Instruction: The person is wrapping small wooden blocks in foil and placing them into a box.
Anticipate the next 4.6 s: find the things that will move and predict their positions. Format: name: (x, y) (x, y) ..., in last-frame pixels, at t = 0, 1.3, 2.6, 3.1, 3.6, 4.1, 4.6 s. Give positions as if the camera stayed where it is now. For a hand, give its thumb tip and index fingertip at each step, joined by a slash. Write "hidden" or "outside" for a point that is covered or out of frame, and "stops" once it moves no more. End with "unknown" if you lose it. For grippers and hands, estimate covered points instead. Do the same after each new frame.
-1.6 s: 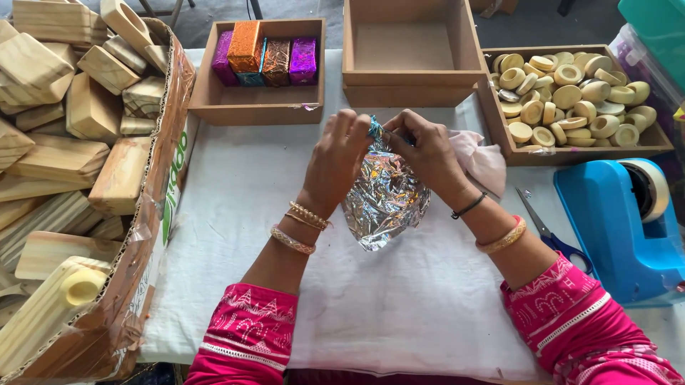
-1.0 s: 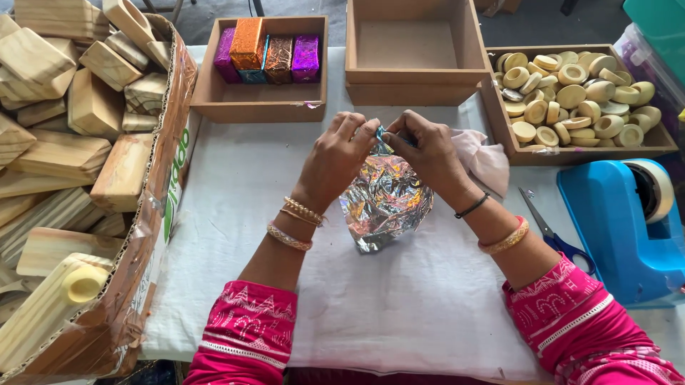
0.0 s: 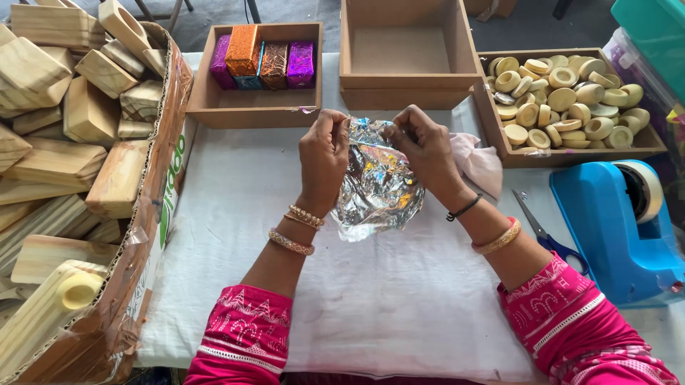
silver and blue foil sheet: (377, 180) (376, 183) (404, 183) (380, 183) (381, 193) (381, 195) (380, 204)
left hand: (349, 120)/(345, 121) (361, 128)/(359, 121) (380, 147)/(375, 125) (341, 118)/(334, 106) (366, 131)/(362, 131) (368, 135)/(366, 135) (362, 126)/(361, 131)
right hand: (385, 130)/(396, 133) (379, 145)/(387, 135) (400, 125)/(406, 124) (396, 119)/(402, 113) (386, 128)/(392, 126) (387, 125)/(390, 128) (372, 149)/(376, 142)

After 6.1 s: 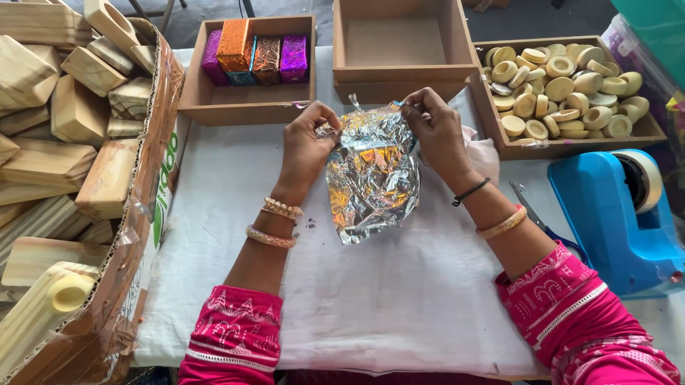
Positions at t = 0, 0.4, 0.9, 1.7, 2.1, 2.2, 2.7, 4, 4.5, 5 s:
silver and blue foil sheet: (371, 173) (371, 169) (374, 199) (374, 182) (376, 183) (376, 182) (377, 184) (380, 175) (374, 179) (375, 178)
left hand: (341, 130)/(337, 125) (321, 116)/(316, 112) (346, 132)/(346, 120) (380, 158)/(369, 124) (384, 157)/(366, 125) (385, 159)/(367, 125) (386, 161)/(368, 123) (391, 163)/(367, 121) (430, 215)/(423, 151) (419, 230)/(425, 181)
right hand: (402, 109)/(405, 109) (406, 105)/(408, 105) (367, 147)/(380, 126) (388, 146)/(382, 136) (392, 146)/(385, 137) (388, 146)/(385, 139) (398, 141)/(397, 133) (414, 115)/(421, 104) (428, 176)/(433, 153) (440, 186)/(442, 167)

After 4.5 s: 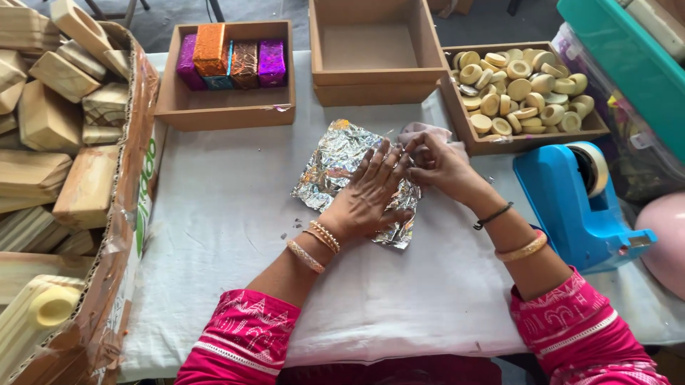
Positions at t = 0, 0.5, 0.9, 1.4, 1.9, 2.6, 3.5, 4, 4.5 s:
silver and blue foil sheet: (355, 180) (357, 178) (349, 167) (355, 165) (344, 159) (341, 158) (337, 161) (347, 163) (343, 159)
left hand: (412, 212)/(402, 151) (402, 227)/(405, 179) (409, 217)/(401, 186) (393, 187)/(396, 186) (375, 172)/(376, 179) (381, 174)/(380, 178) (380, 170)/(378, 176) (375, 161)/(373, 164) (375, 161)/(372, 167)
right hand: (406, 174)/(410, 152) (420, 184)/(420, 165) (417, 191)/(415, 183) (412, 182)/(407, 181) (411, 187)/(409, 180) (403, 185)/(402, 177) (402, 181)/(401, 174) (403, 178)/(410, 149) (410, 169)/(416, 145)

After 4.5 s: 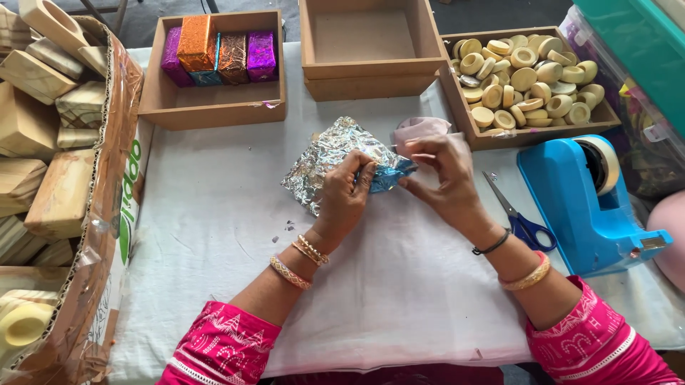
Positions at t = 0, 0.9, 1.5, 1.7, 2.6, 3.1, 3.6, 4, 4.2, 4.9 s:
silver and blue foil sheet: (340, 161) (351, 161) (376, 161) (366, 162) (363, 166) (366, 171) (369, 175) stops
blue-handled scissors: (513, 216) (513, 216) (513, 216) (513, 216) (513, 216) (513, 216) (507, 227) (493, 241) (461, 255) (451, 249)
left hand: (374, 163)/(371, 169) (378, 170)/(376, 171) (383, 169)/(378, 172) (385, 171)/(380, 174) (400, 193)/(392, 198) (396, 197)/(391, 197) (400, 204)/(389, 201) (400, 209)/(387, 201) (402, 210)/(389, 203) (402, 215)/(394, 208)
right hand: (411, 172)/(417, 146) (408, 180)/(404, 165) (412, 167)/(407, 162) (415, 164)/(409, 160) (412, 172)/(409, 164) (478, 196)/(482, 182) (517, 252)/(521, 222) (506, 271)/(499, 229) (486, 285)/(467, 255) (466, 281)/(450, 257)

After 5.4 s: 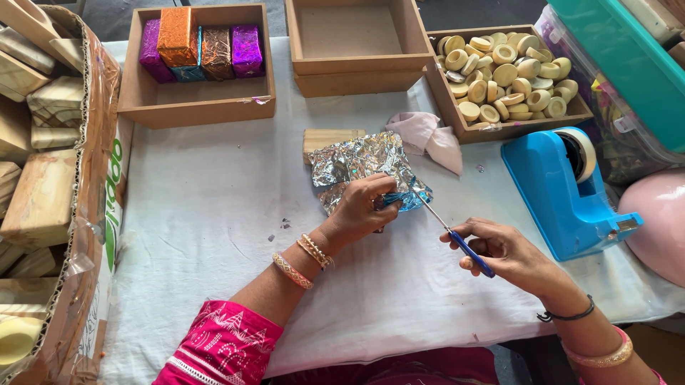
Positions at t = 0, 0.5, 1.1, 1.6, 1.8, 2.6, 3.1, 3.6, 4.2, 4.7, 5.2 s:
silver and blue foil sheet: (364, 170) (361, 170) (357, 162) (352, 161) (352, 160) (366, 166) (378, 161) (374, 189) (378, 223) (382, 220) (383, 220)
blue-handled scissors: (449, 231) (471, 231) (508, 208) stops
left hand: (396, 205)/(389, 198) (395, 200)/(387, 195) (394, 186)/(393, 183) (383, 171)/(381, 176) (378, 168)/(377, 174) (362, 180)/(370, 168) (383, 166)/(370, 150) (407, 233)/(403, 223) (424, 260)/(423, 218) (410, 236)/(396, 191) (375, 246)/(368, 180)
right hand: (461, 263)/(445, 241) (471, 258)/(464, 240) (462, 195)/(468, 169) (404, 172)/(405, 170) (405, 170)/(406, 169) (412, 160)/(407, 158) (424, 150)/(419, 136) (428, 166)/(422, 157) (424, 163)/(414, 166) (415, 177)/(410, 167) (404, 197)/(396, 174)

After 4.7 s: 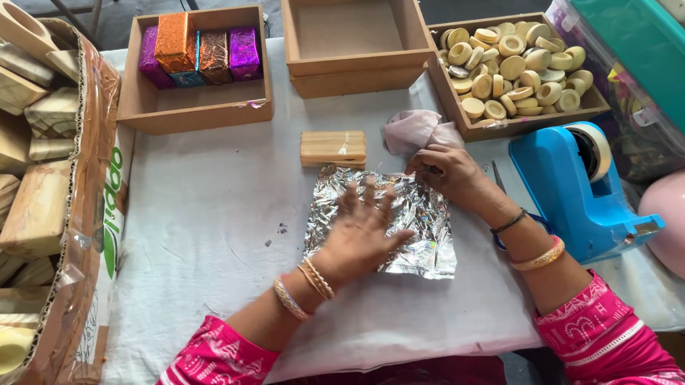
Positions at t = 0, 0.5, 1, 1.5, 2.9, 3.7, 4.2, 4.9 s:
silver and blue foil sheet: (382, 222) (382, 223) (373, 212) (367, 225) (378, 212) (349, 215) (359, 213) (361, 224)
small rectangular wooden block: (333, 149) (333, 149) (333, 149) (333, 149) (333, 149) (333, 153) (343, 144) (350, 139)
left hand: (411, 239)/(396, 193) (374, 250)/(367, 183) (329, 258)/(332, 185) (314, 195)/(320, 174) (343, 218)/(362, 199) (379, 232)/(378, 209) (369, 229)/(398, 213) (400, 269)/(394, 235)
right hand: (415, 178)/(410, 169) (404, 200)/(394, 176) (420, 177)/(415, 163) (383, 261)/(360, 217) (408, 191)/(384, 201) (354, 177)/(338, 133) (350, 161)/(349, 127) (355, 159)/(361, 122)

